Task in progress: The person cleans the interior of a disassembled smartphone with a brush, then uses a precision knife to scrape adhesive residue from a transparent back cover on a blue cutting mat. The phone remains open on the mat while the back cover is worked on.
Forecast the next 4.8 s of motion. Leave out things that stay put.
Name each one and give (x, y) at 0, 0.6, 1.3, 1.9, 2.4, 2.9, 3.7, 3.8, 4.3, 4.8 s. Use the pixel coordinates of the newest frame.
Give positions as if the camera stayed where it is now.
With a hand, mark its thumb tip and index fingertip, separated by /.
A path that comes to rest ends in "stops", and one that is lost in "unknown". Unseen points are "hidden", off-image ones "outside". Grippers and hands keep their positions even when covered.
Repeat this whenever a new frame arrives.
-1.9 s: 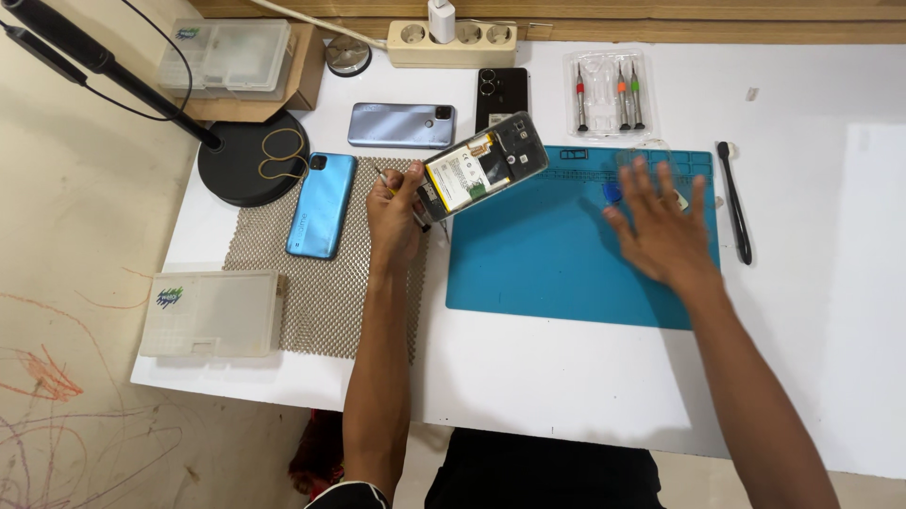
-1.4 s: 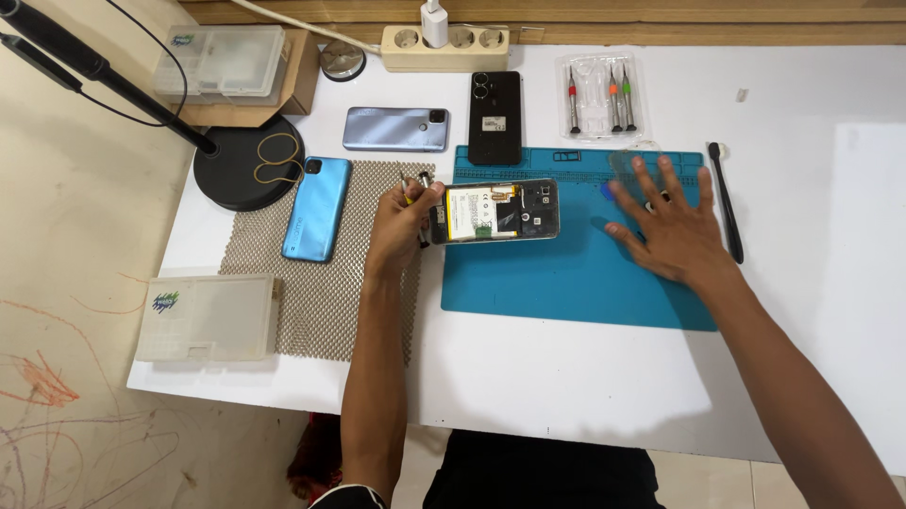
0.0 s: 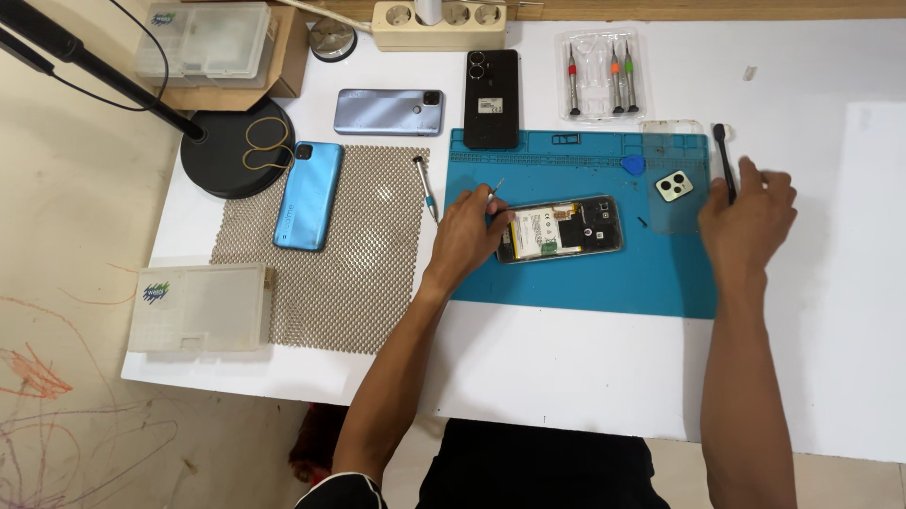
opened smartphone with exposed battery: (558, 229) (558, 233) (471, 143) (492, 156) (501, 162) (505, 170) (515, 177) (513, 176) (513, 178) (522, 170)
black toothbrush: (728, 175) (655, 179) (624, 224) (622, 217) (629, 227) (641, 228) (645, 206) (627, 204) (613, 193) (667, 268)
yellow-handled precision tool: (493, 195) (460, 182) (418, 166) hidden hidden hidden (463, 187) stops
left hand: (510, 212)/(492, 215) (538, 284)/(523, 218) (476, 196)/(437, 167) (492, 205)/(453, 175) (501, 208)/(463, 177) (502, 214)/(467, 183) (510, 223)/(476, 187) (510, 222)/(476, 186) (509, 224)/(473, 186) (517, 221)/(478, 170)
right hand: (720, 183)/(742, 169) (664, 195)/(661, 174) (635, 235)/(632, 224) (636, 231)/(633, 219) (638, 236)/(639, 227) (648, 236)/(645, 229) (657, 223)/(635, 228) (646, 225)/(630, 230) (624, 230)/(601, 205) (674, 366)/(657, 349)

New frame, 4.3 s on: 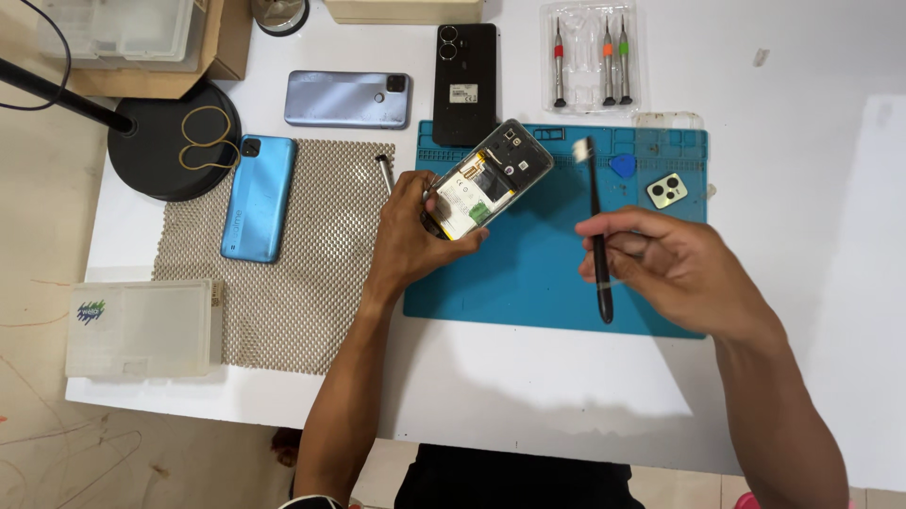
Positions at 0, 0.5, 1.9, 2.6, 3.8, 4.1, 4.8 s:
opened smartphone with exposed battery: (487, 181) (496, 177) (518, 215) (550, 222) (570, 211) (569, 217) (525, 202)
black toothbrush: (597, 229) (653, 322) (673, 346) (712, 341) (713, 328) (682, 345) (637, 185)
yellow-handled precision tool: (428, 194) (429, 195) (414, 203) (435, 202) (450, 198) (448, 203) hidden
left hand: (483, 236)/(442, 190) (490, 238)/(445, 177) (485, 289)/(451, 192) (507, 303)/(480, 207) (525, 293)/(494, 200) (527, 300)/(492, 204) (509, 257)/(470, 200)
right hand: (608, 262)/(584, 232) (652, 444)/(635, 427) (691, 437)/(666, 424) (706, 451)/(692, 458) (724, 460)/(688, 435) (698, 434)/(674, 426) (640, 205)/(639, 168)

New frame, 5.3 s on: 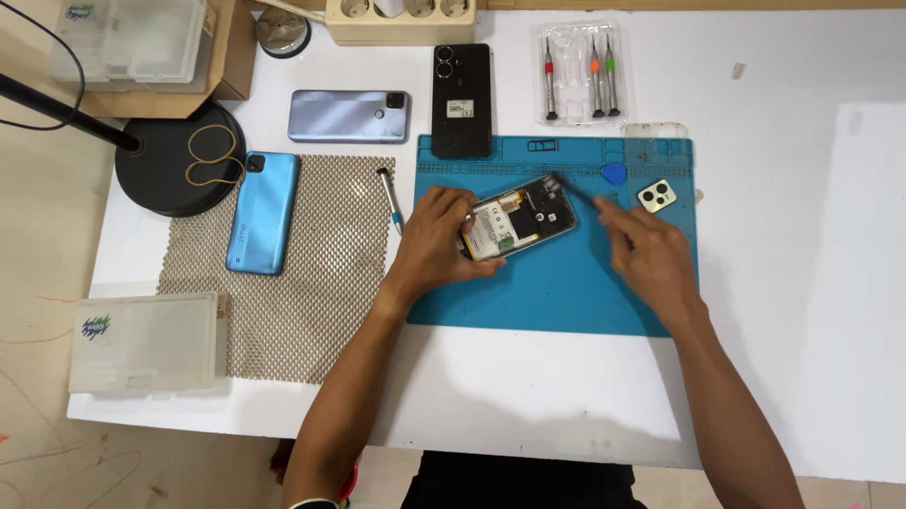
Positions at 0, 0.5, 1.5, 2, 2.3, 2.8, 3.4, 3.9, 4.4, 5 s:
opened smartphone with exposed battery: (515, 219) (515, 219) (517, 216) (517, 215) (517, 215) (516, 215) (518, 213) (517, 213) (517, 212) (498, 199)
black toothbrush: (600, 206) (584, 207) (599, 204) (612, 217) (620, 229) (625, 227) (579, 257) (568, 256) (568, 261) (554, 281)
left hand: (495, 266)/(465, 229) (501, 268)/(470, 225) (503, 266)/(475, 206) (503, 265)/(473, 209) (503, 264)/(474, 209) (503, 266)/(475, 208) (503, 263)/(473, 208) (503, 261)/(474, 201) (503, 261)/(473, 206) (492, 243)/(458, 201)
right hand: (617, 228)/(601, 200) (595, 224)/(581, 198) (605, 225)/(596, 196) (616, 229)/(610, 204) (625, 243)/(615, 218) (631, 245)/(622, 225) (580, 265)/(557, 242) (568, 265)/(547, 244) (568, 269)/(545, 247) (566, 298)/(548, 282)

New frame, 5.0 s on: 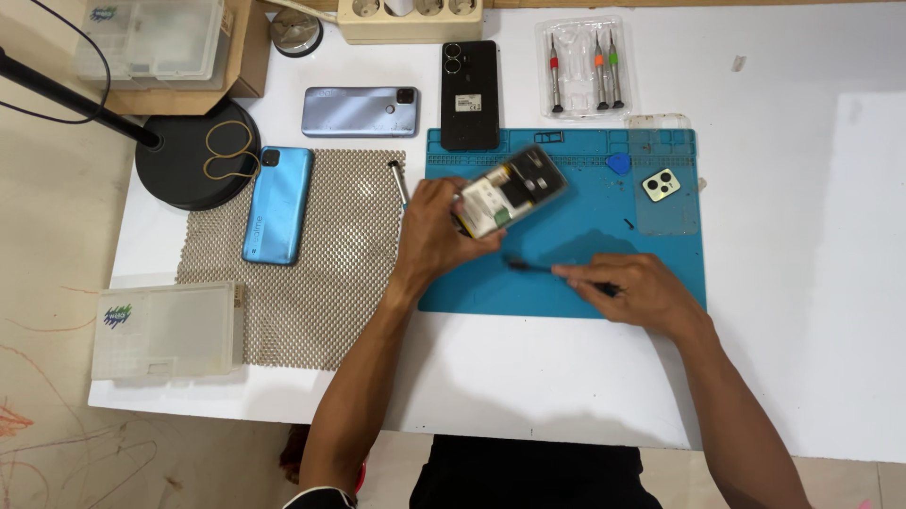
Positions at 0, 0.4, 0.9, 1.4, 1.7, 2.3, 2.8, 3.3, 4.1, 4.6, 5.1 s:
opened smartphone with exposed battery: (507, 192) (481, 166) (483, 166) (484, 167) (484, 166) (481, 158) (477, 162) (481, 163) (486, 168) stops
black toothbrush: (563, 273) (620, 214) (582, 278) (564, 244) (598, 202) (542, 210) (582, 204) (594, 204) (645, 240) (626, 229) (612, 218)
left hand: (501, 236)/(468, 195) (476, 209)/(435, 193) (479, 213)/(439, 190) (482, 211)/(440, 192) (483, 210)/(440, 196) (479, 207)/(434, 187) (476, 207)/(431, 194) (478, 208)/(433, 198) (481, 212)/(437, 202) stops
right hand: (575, 289)/(557, 274) (629, 227)/(616, 207) (595, 295)/(575, 275) (572, 257)/(558, 255) (605, 218)/(591, 189) (555, 224)/(543, 196) (593, 217)/(590, 192) (609, 217)/(602, 195) (657, 247)/(648, 229) (637, 237)/(622, 213) (625, 230)/(612, 207)

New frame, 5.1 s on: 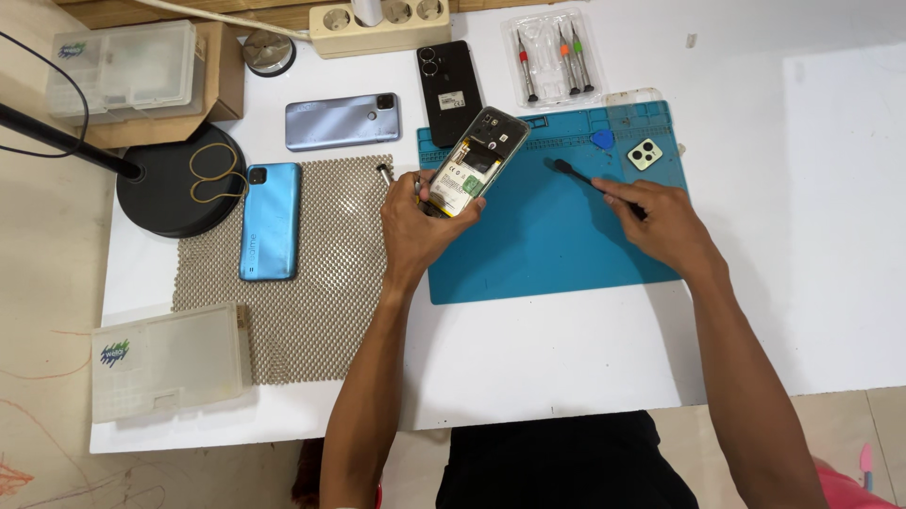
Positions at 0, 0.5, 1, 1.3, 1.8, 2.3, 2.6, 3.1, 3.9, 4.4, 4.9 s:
opened smartphone with exposed battery: (476, 164) (479, 168) (484, 170) (498, 190) (520, 230) stops
black toothbrush: (602, 188) (647, 156) (642, 173) (577, 213) (590, 231) (590, 231) (590, 231) (586, 214) (551, 176) (564, 157) (569, 146)
phone camera lens cover: (644, 153) (644, 153) (644, 153) (644, 153) (642, 152) (624, 145) (566, 150) (514, 158) (506, 163) (497, 157) (540, 176)
yellow-handled precision tool: (418, 185) (422, 187) (427, 189) hidden hidden hidden (504, 160) (479, 167) (474, 177) (461, 175) (505, 187)
left hand: (479, 203)/(432, 200) (481, 206)/(437, 199) (486, 211)/(440, 203) (493, 232)/(456, 200) (501, 271)/(483, 223) (521, 268)/(491, 204) (549, 186)/(532, 171) (511, 164)/(486, 181) (503, 173)/(490, 186) (496, 167)/(476, 189) (538, 203)/(522, 173)
right hand: (612, 204)/(597, 184) (649, 169)/(642, 148) (647, 191)/(641, 169) (579, 227)/(582, 209) (636, 167)/(661, 150) (629, 141)/(631, 130) (580, 146)/(573, 137) (587, 251)/(585, 215) (557, 196)/(550, 184) (573, 176)/(567, 175) (556, 177)/(549, 184)

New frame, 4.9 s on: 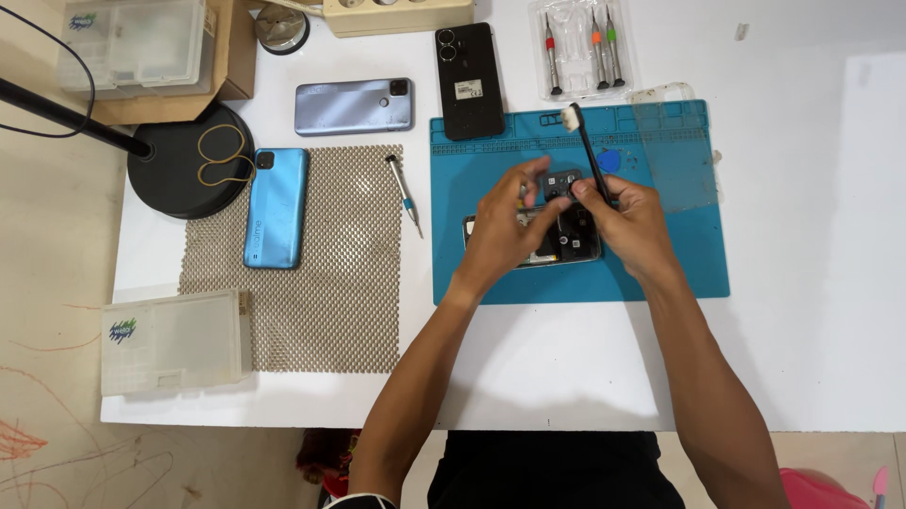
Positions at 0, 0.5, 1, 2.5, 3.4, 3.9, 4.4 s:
black toothbrush: (593, 163) (562, 189) (576, 177) (588, 172) (566, 194) (572, 190) (601, 161)
phone camera lens cover: (561, 185) (515, 157) (518, 158) (509, 152) (510, 155) (511, 154) (569, 194)
yellow-handled precision tool: (522, 192) (467, 178) (473, 182) (462, 178) (464, 179) (465, 179) (534, 218)
left hand: (557, 211)/(542, 178) (505, 167)/(485, 188) (508, 170)/(489, 199) (492, 163)/(475, 190) (496, 163)/(481, 186) (497, 164)/(482, 185) (569, 215)/(548, 216)
right hand: (578, 185)/(570, 191) (570, 193)/(573, 189) (572, 186)/(580, 183) (592, 177)/(598, 177) (573, 200)/(579, 194) stops

